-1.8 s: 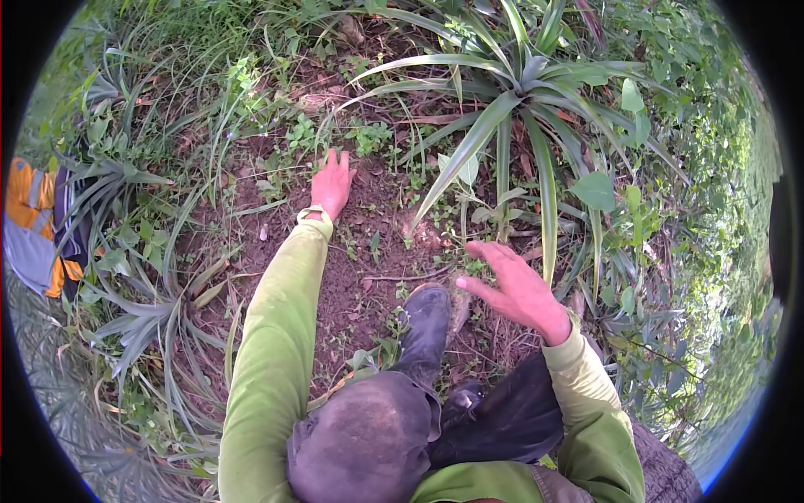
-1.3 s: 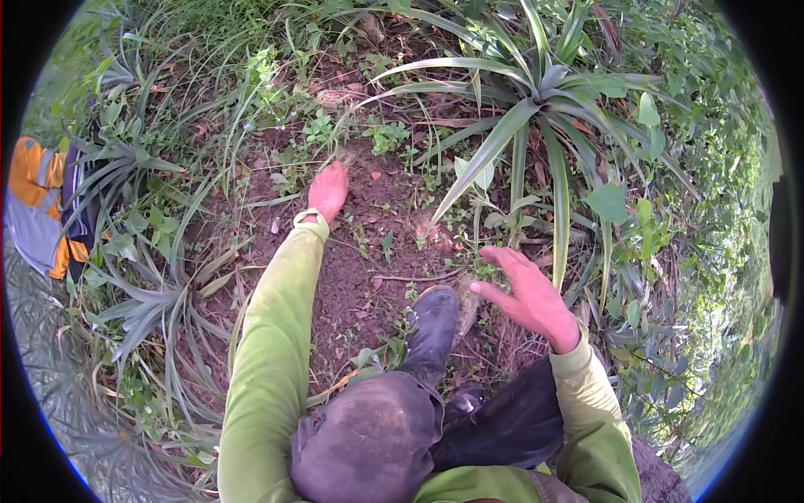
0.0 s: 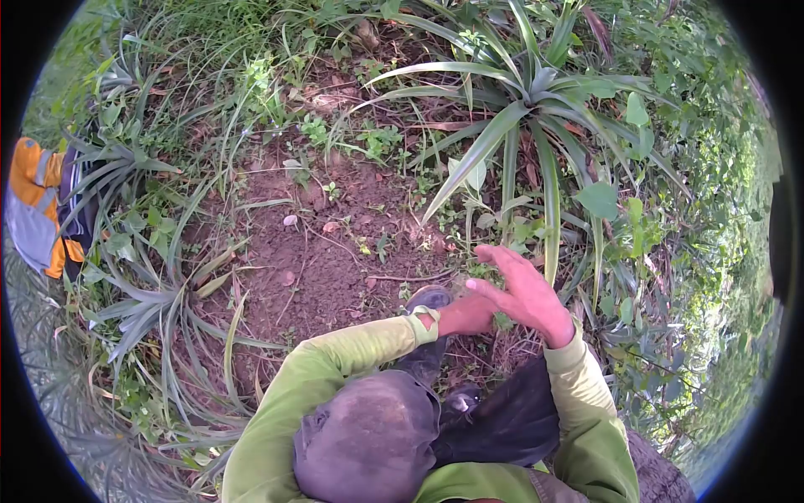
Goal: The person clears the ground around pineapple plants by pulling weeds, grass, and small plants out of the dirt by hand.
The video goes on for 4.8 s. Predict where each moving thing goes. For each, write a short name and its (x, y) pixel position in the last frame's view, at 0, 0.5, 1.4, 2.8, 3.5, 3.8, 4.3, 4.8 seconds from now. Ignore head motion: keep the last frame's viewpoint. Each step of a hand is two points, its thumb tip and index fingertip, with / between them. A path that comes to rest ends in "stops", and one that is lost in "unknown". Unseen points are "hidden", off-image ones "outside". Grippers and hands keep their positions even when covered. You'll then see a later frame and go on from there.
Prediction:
leafy green weed: (379, 141) (379, 141) (378, 134) (403, 140) (424, 177) hidden hidden hidden
left hand: (494, 320)/(508, 300) (413, 197)/(407, 163) (386, 149)/(386, 145) (418, 161)/(407, 144) (424, 187)/(422, 182) (448, 223)/(444, 225) (446, 236)/(442, 236) (453, 255)/(451, 241)
right hand: (472, 285)/(482, 248) (482, 272)/(493, 238) (481, 260)/(494, 234) (465, 268)/(476, 242) (445, 227)/(448, 223) (471, 223)/(474, 221) (422, 179)/(431, 166) (456, 230)/(453, 226)

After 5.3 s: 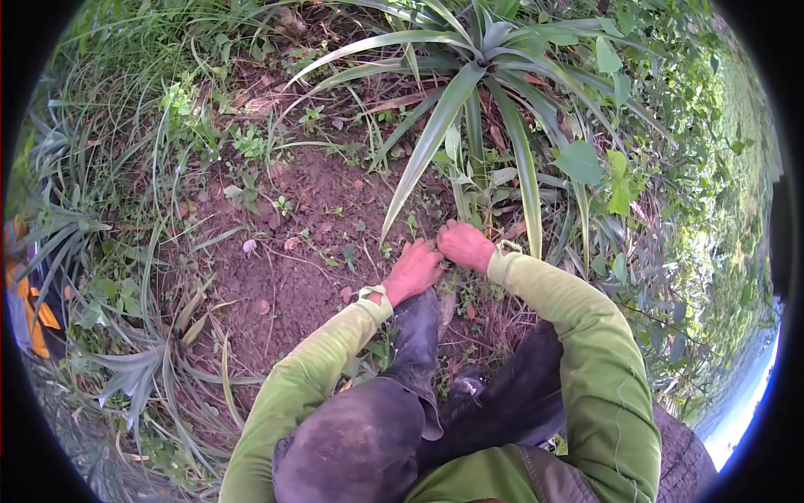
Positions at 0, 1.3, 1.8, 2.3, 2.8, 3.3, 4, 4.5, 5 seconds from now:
left hand: (443, 269)/(441, 257) (467, 323)/(478, 293) (399, 289)/(395, 262) (346, 263)/(344, 252) (349, 269)/(348, 262) (339, 235)/(333, 220) (359, 242)/(357, 235) (372, 266)/(369, 257) (383, 300)/(377, 276)
right hand: (449, 248)/(452, 246) (425, 238)/(424, 236) (379, 252)/(382, 239) (412, 217)/(408, 210) (399, 205)/(402, 201) (375, 200)/(381, 201) (366, 175)/(369, 166) (398, 229)/(398, 222) (278, 219)/(280, 208)

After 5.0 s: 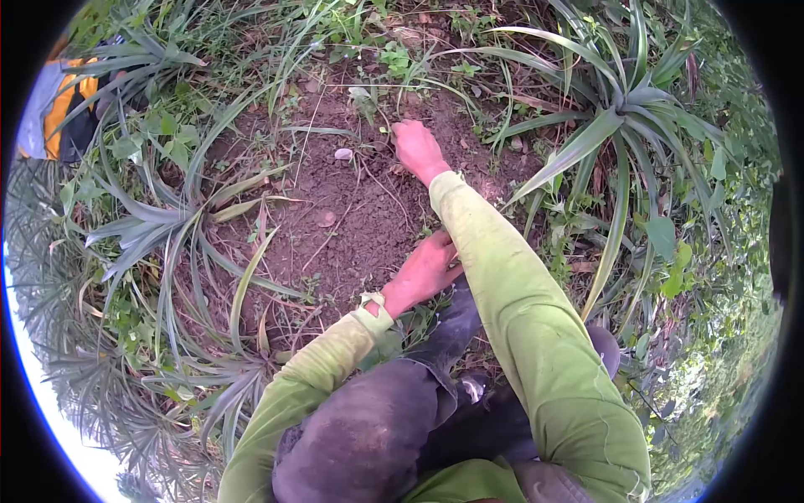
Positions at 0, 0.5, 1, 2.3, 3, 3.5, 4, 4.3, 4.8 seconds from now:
long-bladed grass clump: (308, 130) (308, 130) (270, 136) (391, 247) (431, 288) (434, 287) (444, 289) (449, 290) (435, 292)
left hand: (463, 267)/(468, 243) (332, 177)/(314, 159) (286, 143)/(274, 147) (488, 261)/(491, 249) (288, 231)/(275, 220) (296, 230)/(296, 229) (366, 147)/(363, 142) (398, 170)/(392, 168) (483, 250)/(477, 238)
right hand: (391, 143)/(396, 134) (475, 242)/(479, 221) (471, 266)/(478, 231) (493, 278)/(499, 256) (504, 352)/(508, 339) (486, 335)/(502, 317) (485, 324)/(499, 304) (487, 312)/(499, 290) (470, 308)/(483, 262)

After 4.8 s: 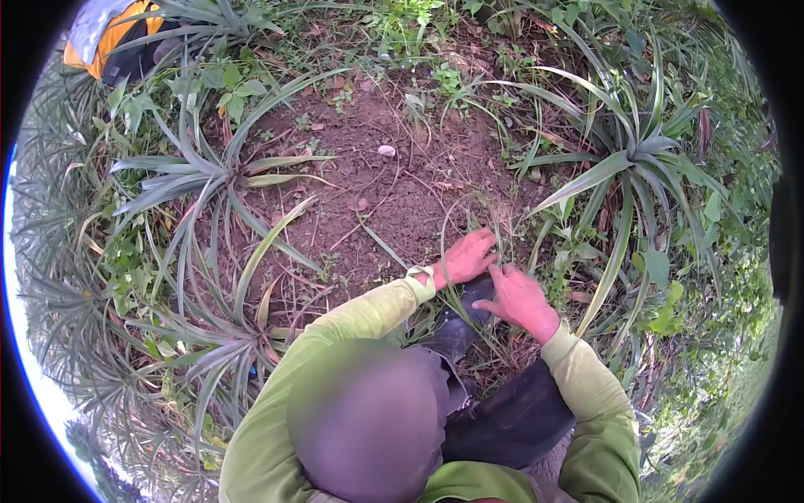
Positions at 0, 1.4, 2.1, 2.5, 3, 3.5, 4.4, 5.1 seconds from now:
long-bladed grass clump: (450, 284) (478, 226) (491, 232) (492, 216) (529, 282) (508, 192) (516, 221) (516, 221)
left hand: (497, 256)/(492, 244) (459, 238)/(457, 215) (495, 271)/(498, 247) (503, 283)/(509, 259) (423, 161)/(422, 142) (489, 139)/(494, 127) (573, 137)/(573, 129) (507, 100)/(507, 103)
right hand: (478, 305)/(496, 265) (511, 283)/(514, 273) (511, 281)/(512, 279) (499, 266)/(503, 260) (568, 285)/(578, 277) (523, 214)/(521, 227) (482, 214)/(498, 226) (474, 233)/(492, 231)

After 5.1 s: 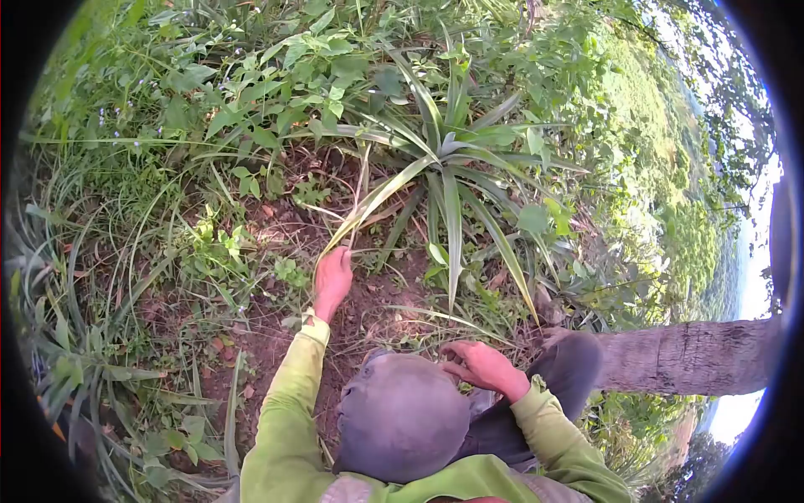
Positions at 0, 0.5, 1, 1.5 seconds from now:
long thin dry stick: (361, 195) (373, 211) (541, 229) (604, 249)
left hand: (349, 251)/(348, 250) (367, 305)/(368, 303) (483, 332)/(487, 316) (432, 302)/(434, 279)
right hand: (444, 367)/(445, 350) (469, 360)/(471, 340) (507, 298)/(500, 292) (600, 254)/(592, 253)

